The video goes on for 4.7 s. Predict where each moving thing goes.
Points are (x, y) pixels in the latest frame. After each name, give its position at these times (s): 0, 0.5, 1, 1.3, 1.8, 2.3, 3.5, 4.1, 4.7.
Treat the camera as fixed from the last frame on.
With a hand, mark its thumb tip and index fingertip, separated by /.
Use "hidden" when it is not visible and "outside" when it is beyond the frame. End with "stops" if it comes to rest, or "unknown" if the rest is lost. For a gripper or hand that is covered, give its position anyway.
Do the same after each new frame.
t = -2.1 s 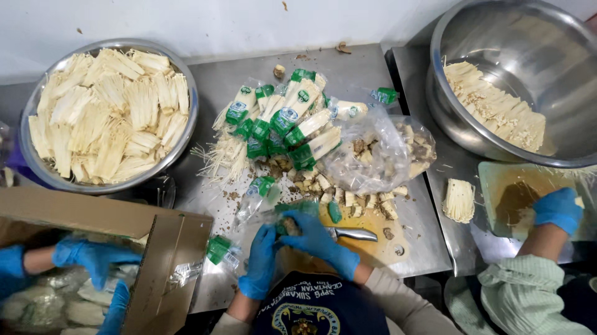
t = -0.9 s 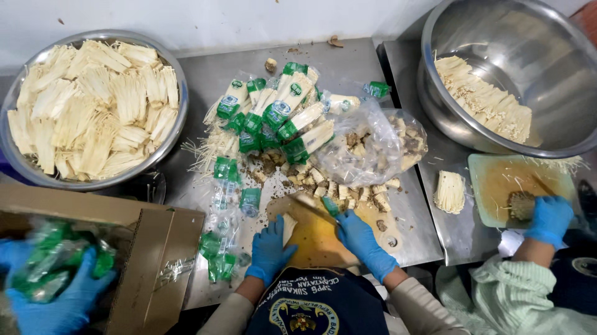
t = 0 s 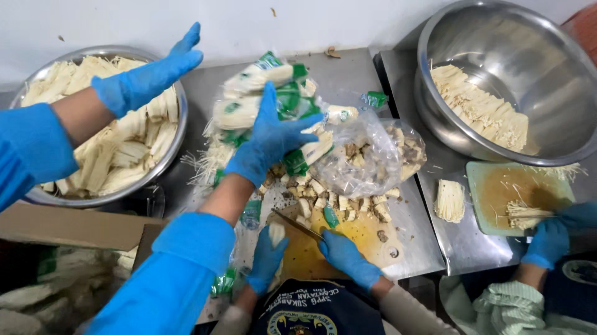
steel kitchen knife: (303, 228) (325, 241) stops
enoki mushroom bunch: (276, 236) (389, 219) (460, 195) (461, 196) (461, 196) (461, 196) (461, 196) (461, 196) hidden
enoki mushroom bunch: hidden (262, 138) (258, 138) (293, 193) (289, 237) (275, 244) (283, 251) (284, 255) (290, 216)
green and clear plastic wrapper: hidden (271, 142) (270, 142) (293, 194) (289, 238) (272, 246) (281, 256) (284, 251) (261, 229)
left hand: (290, 235)/(272, 216) (322, 208)/(310, 188) (269, 148)/(273, 122) (297, 208)/(299, 175) (289, 238)/(295, 227) (257, 244)/(261, 241) (271, 231)/(274, 234) (276, 234)/(277, 236) (264, 249)/(263, 240)
right hand: (315, 239)/(317, 228) (387, 215)/(389, 200) (430, 173)/(455, 159) (318, 205)/(319, 177) (294, 235)/(292, 230) (307, 209)/(300, 219) (279, 252)/(278, 231) (289, 240)/(286, 228) (301, 195)/(300, 190)

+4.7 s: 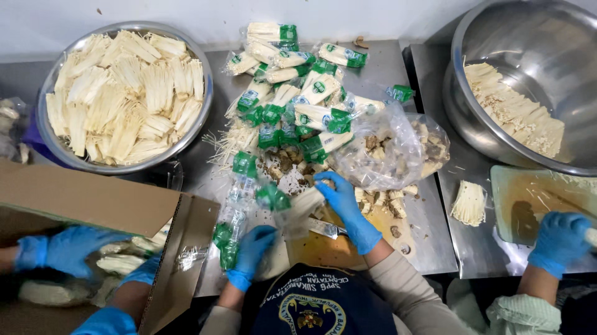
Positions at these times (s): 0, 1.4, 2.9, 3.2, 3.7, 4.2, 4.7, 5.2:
steel kitchen knife: (326, 229) (331, 204) (330, 230) stops
enoki mushroom bunch: (306, 202) (302, 222) (357, 218) (474, 188) hidden hidden hidden hidden
enoki mushroom bunch: (322, 118) (322, 118) (322, 118) (322, 118) (314, 120) (319, 186) (314, 227) (315, 236)
green and clear plastic wrapper: (229, 251) (229, 251) (229, 251) (260, 199) (227, 248) stops
green and clear plastic wrapper: (276, 212) (229, 230) hidden hidden hidden hidden hidden hidden
green and clear plastic wrapper: hidden hidden hidden hidden (319, 127) (319, 191) (314, 227) (314, 235)
left hand: (278, 231)/(278, 223) (310, 233)/(295, 217) (325, 216)/(311, 191) (289, 114)/(273, 98) (213, 229)/(201, 221) (294, 227)/(279, 187) (313, 231)/(311, 215) (308, 230)/(313, 223)
right hand: (319, 183)/(318, 177) (343, 234)/(345, 223) (358, 220)/(352, 204) (458, 195)/(492, 178) (336, 127)/(337, 104) (321, 194)/(325, 175) (319, 225)/(318, 220) (317, 226)/(315, 224)

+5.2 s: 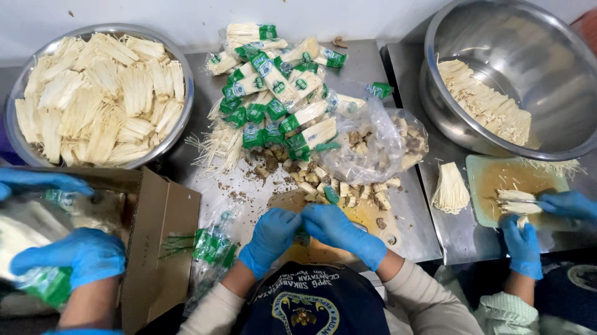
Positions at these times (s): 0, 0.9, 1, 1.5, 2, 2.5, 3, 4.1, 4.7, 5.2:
steel kitchen knife: (317, 227) (317, 227) (317, 227) (317, 227) (317, 227) (319, 224) (305, 219) (313, 228) stops
enoki mushroom bunch: (301, 233) (294, 237) (295, 235) (301, 213) (318, 198) (287, 219) (293, 217) (326, 205) (477, 167) (477, 149)
green and clear plastic wrapper: (301, 233) (293, 234) (294, 232) (301, 207) (211, 213) (200, 208) stops
left hand: (294, 228)/(299, 220) (284, 214)/(282, 206) (285, 212)/(287, 211) (289, 229)/(286, 213) (227, 247)/(201, 209) (295, 231)/(279, 202) (301, 231)/(282, 208) (321, 218)/(307, 195) (274, 170)/(260, 154) (275, 102)/(299, 87)
right hand: (304, 223)/(302, 221) (297, 227)/(295, 213) (302, 226)/(296, 212) (310, 212)/(310, 200) (334, 190)/(334, 181) (331, 233)/(332, 219) (323, 240)/(323, 231) (312, 234)/(309, 208) (458, 181)/(485, 160) (359, 192)/(352, 174)

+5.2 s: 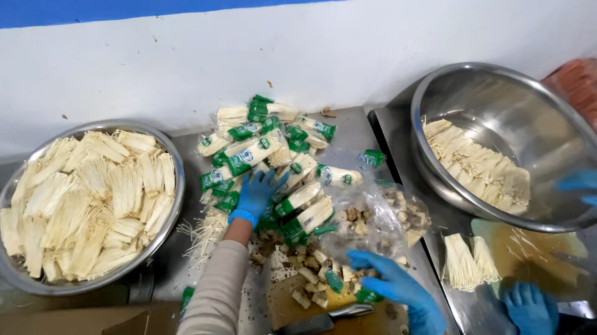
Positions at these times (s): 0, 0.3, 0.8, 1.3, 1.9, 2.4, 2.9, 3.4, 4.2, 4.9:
enoki mushroom bunch: (261, 181) (265, 191) (296, 317) (301, 326) outside (305, 319) (299, 312) (295, 315) (311, 311) (339, 274)
green and clear plastic wrapper: (261, 186) (265, 196) (296, 328) (301, 334) outside outside (302, 326) (297, 334) (299, 327) (193, 329)
left hand: (268, 184)/(291, 168) (277, 206)/(273, 184) (294, 307)/(292, 292) (291, 331)/(295, 322) (269, 312)/(270, 305) (285, 298)/(289, 290) (283, 289)/(283, 286) (279, 290)/(281, 290) (299, 334)/(294, 308) outside/(214, 302)
right hand: (362, 281)/(352, 257) (307, 260)/(300, 241) (299, 302)/(298, 297) (297, 295)/(297, 301) (307, 325)/(295, 305) (319, 306)/(304, 280) (305, 306)/(292, 284) (294, 313)/(297, 289) (314, 297)/(312, 280) (357, 268)/(345, 262)

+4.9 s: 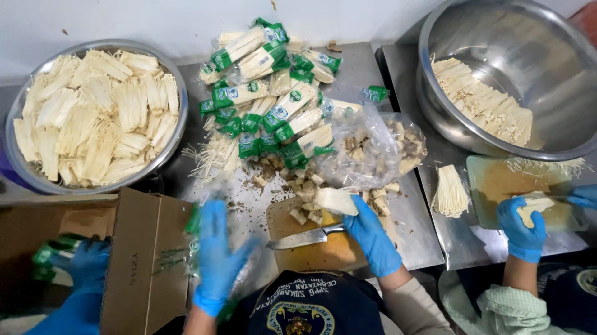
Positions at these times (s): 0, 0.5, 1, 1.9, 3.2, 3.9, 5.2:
steel kitchen knife: (308, 237) (308, 237) (299, 208) (306, 225) (314, 230) stops
enoki mushroom bunch: (336, 201) (240, 248) (286, 225) (266, 236) (472, 189) stops
enoki mushroom bunch: (309, 144) (309, 144) (309, 144) (309, 144) (308, 145) (296, 186) (253, 252)
green and clear plastic wrapper: hidden hidden hidden hidden (298, 157) (293, 192) (252, 249)
left hand: (255, 241)/(219, 202) (240, 236)/(242, 222) (293, 232)/(278, 219) (276, 222)/(269, 214) (273, 207)/(272, 197) (285, 185)/(283, 173) (234, 240)/(236, 239)
right hand: (353, 191)/(342, 187) (329, 238)/(326, 225) (320, 233)/(318, 226) (315, 237)/(319, 214) (326, 146)/(323, 137) (305, 200)/(306, 177) (366, 167)/(369, 154)

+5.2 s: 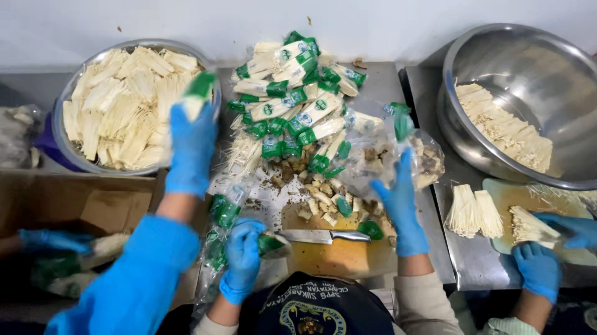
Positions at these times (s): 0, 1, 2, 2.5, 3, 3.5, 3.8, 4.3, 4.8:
steel kitchen knife: (326, 236) (326, 236) (326, 236) (326, 236) (326, 236) (326, 236) (323, 227) (318, 213) (309, 227)
enoki mushroom bunch: (271, 245) (280, 246) (292, 238) (296, 242) (307, 217) (333, 210) (286, 248) (277, 247) (300, 230)
green and clear plastic wrapper: (268, 245) (281, 234) (292, 233) (301, 230) (303, 215) (244, 251) (241, 245) stops
left hand: (253, 232)/(256, 230) (276, 212)/(267, 212) (280, 215)/(283, 217) (291, 257)/(288, 231) (275, 229)/(273, 218) (244, 264)/(227, 226) (284, 237)/(301, 228) (292, 233)/(288, 231) (310, 237)/(289, 216)
right hand: (385, 177)/(388, 166) (295, 221)/(292, 214) (298, 238)/(290, 216) (312, 223)/(311, 212) (332, 197)/(330, 186) (353, 198)/(352, 185) (310, 233)/(305, 212) (332, 227)/(336, 218) (324, 247)/(326, 241)

